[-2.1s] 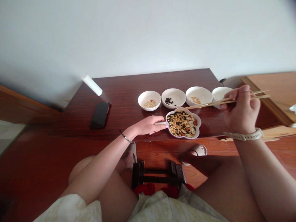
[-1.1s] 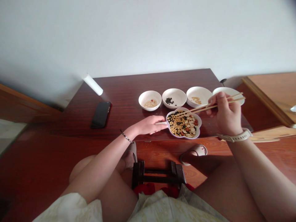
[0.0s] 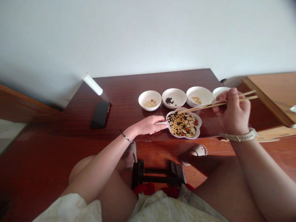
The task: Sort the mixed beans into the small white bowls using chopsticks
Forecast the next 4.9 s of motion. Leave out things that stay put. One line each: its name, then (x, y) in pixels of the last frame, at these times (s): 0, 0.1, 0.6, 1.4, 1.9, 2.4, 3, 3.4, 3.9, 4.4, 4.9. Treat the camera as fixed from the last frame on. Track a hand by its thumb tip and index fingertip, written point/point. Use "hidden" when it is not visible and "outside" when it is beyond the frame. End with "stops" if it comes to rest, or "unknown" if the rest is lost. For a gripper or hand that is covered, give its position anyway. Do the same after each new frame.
pair of wooden chopsticks: (219, 104) (228, 101) (226, 101) (194, 110) (194, 109) (209, 103) (228, 99) (204, 107) (198, 108) (201, 108) (204, 106)
left hand: (170, 126)/(163, 129) (170, 127)/(163, 129) (169, 126)/(164, 129) (165, 125)/(162, 126) stops
right hand: (233, 87)/(223, 101) (249, 83)/(235, 98) (245, 85)/(234, 99) (203, 97)/(196, 109) (203, 96)/(197, 108) (222, 89)/(216, 101) (248, 87)/(240, 97) (212, 92)/(207, 104) (205, 94)/(199, 107) (208, 94)/(203, 106) (212, 92)/(207, 104)

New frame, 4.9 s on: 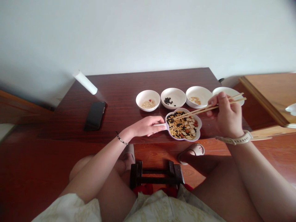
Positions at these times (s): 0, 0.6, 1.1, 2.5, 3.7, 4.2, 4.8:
pair of wooden chopsticks: (211, 107) (238, 100) (212, 106) (243, 98) (212, 107) stops
right hand: (221, 92)/(214, 105) (260, 85)/(245, 98) (221, 91)/(214, 104) (268, 86)/(253, 97) (220, 93)/(214, 104) stops

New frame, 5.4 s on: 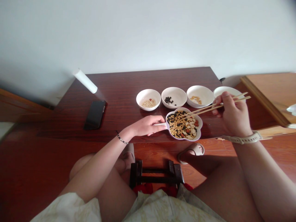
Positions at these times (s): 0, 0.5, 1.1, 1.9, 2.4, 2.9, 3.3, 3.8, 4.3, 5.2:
pair of wooden chopsticks: (216, 105) (216, 106) (215, 106) (215, 105) (217, 105) (215, 105) (217, 105) (217, 104) (216, 105) (241, 99)
right hand: (223, 91)/(218, 104) (225, 91)/(219, 103) (224, 91)/(217, 104) (225, 91)/(219, 103) (228, 90)/(220, 102) (227, 91)/(218, 103) (228, 90)/(219, 103) (229, 90)/(220, 104) (227, 92)/(217, 104) (270, 83)/(249, 98)

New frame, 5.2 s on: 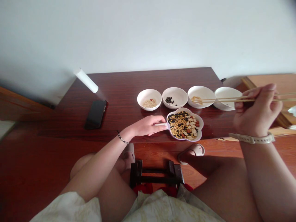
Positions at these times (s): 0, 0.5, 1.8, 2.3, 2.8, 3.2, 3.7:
pair of wooden chopsticks: (246, 99) (218, 105) (222, 104) (223, 104) (243, 100) (215, 106) (218, 106)
right hand: (277, 82)/(254, 98) (228, 90)/(221, 103) (236, 88)/(226, 102) (237, 88)/(227, 102) (266, 83)/(250, 99) (225, 91)/(217, 105) (229, 90)/(222, 103)

